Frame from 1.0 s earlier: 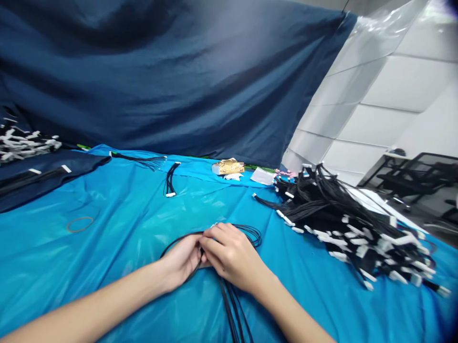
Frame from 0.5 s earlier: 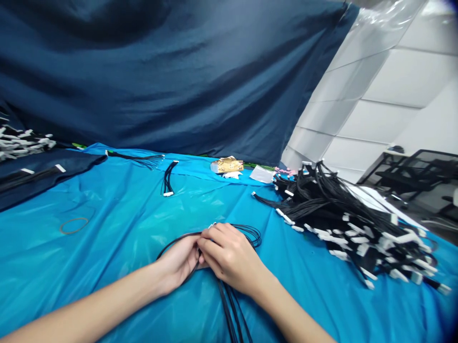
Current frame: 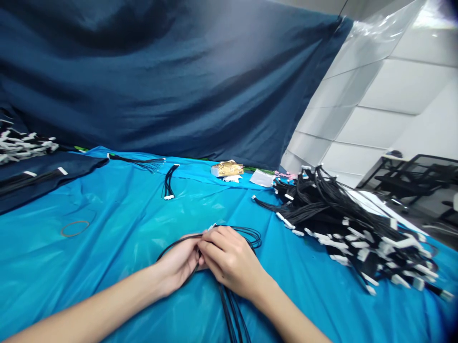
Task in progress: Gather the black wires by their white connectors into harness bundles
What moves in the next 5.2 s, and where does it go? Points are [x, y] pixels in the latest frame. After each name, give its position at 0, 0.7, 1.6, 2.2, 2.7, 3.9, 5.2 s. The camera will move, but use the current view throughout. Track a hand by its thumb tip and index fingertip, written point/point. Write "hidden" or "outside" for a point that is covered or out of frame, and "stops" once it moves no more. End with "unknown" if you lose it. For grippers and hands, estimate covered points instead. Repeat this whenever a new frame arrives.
black wire bundle with white connector: [211, 241] [206, 235] [202, 232] [202, 231] [207, 235] stops
left hand: [212, 239]/[215, 238] [209, 233]/[208, 236] [205, 225]/[208, 226] [204, 225]/[209, 222] [208, 230]/[215, 229] [208, 231]/[211, 236] [209, 230]/[216, 231]
right hand: [203, 253]/[197, 249] [203, 255]/[197, 250] [219, 238]/[208, 227] [216, 245]/[208, 238] [212, 247]/[206, 241] [216, 246]/[210, 244] [211, 249]/[206, 243]

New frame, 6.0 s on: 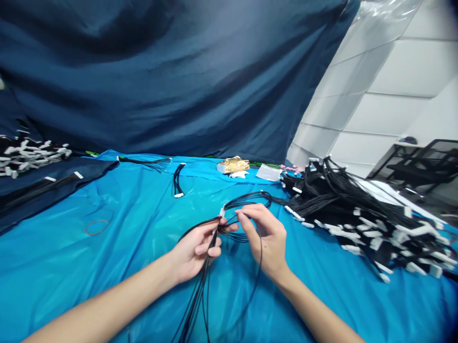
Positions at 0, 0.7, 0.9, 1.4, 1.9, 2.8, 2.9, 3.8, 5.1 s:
left hand: [220, 222]/[226, 220] [212, 209]/[217, 216] [214, 211]/[221, 219] [216, 217]/[223, 227] [218, 218]/[227, 225] [215, 212]/[220, 218] [219, 215]/[224, 222] [223, 222]/[227, 226] [217, 216]/[221, 221]
right hand: [241, 217]/[237, 213] [287, 200]/[287, 185] [238, 225]/[232, 222] [231, 227]/[230, 229] [232, 227]/[232, 231] [227, 238]/[227, 240] [224, 238]/[218, 233] [220, 242]/[218, 236] [307, 188]/[303, 179]

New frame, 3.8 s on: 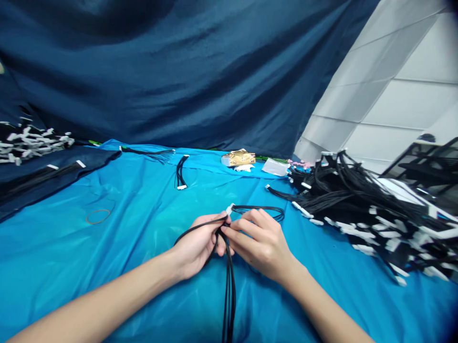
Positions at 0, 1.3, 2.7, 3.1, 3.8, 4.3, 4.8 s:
left hand: [228, 217]/[233, 221] [222, 210]/[226, 215] [225, 210]/[231, 222] [229, 214]/[234, 222] [231, 212]/[238, 222] [227, 212]/[236, 217] [226, 209]/[233, 215]
right hand: [226, 238]/[223, 231] [327, 181]/[322, 172] [241, 225]/[240, 227] [242, 224]/[240, 222] [242, 221]/[237, 226] [241, 222]/[235, 224] [241, 223]/[234, 218]

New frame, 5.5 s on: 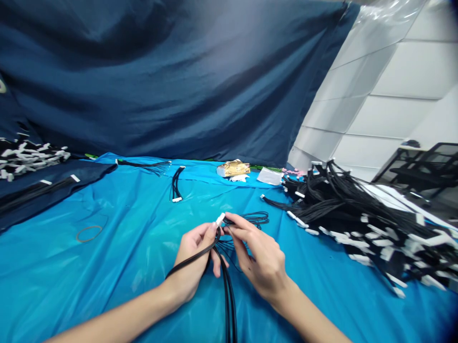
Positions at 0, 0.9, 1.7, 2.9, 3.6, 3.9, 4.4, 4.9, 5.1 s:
left hand: [219, 224]/[227, 231] [222, 227]/[225, 238] [221, 225]/[228, 235] [221, 225]/[229, 235] [222, 226]/[229, 236] [221, 227]/[229, 236] [220, 227]/[229, 238] stops

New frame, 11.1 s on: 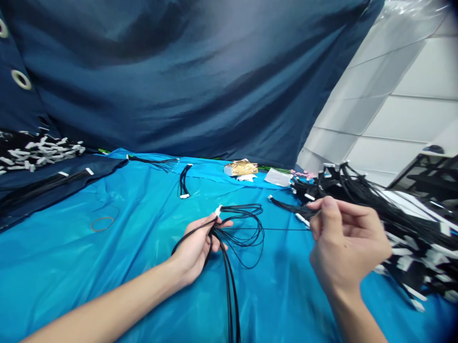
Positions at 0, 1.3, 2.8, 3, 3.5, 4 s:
black wire bundle with white connector: [217, 227] [229, 234] [230, 236] [231, 236] [232, 238] [213, 214]
left hand: [219, 215]/[221, 221] [230, 223]/[237, 232] [230, 226]/[239, 233] [232, 226]/[239, 235] [237, 227]/[243, 236] [215, 204]/[219, 211]
right hand: [328, 201]/[329, 207] [247, 231]/[242, 232] [247, 231]/[240, 235] [247, 230]/[240, 236] [241, 231]/[240, 242] [244, 238]/[227, 227]

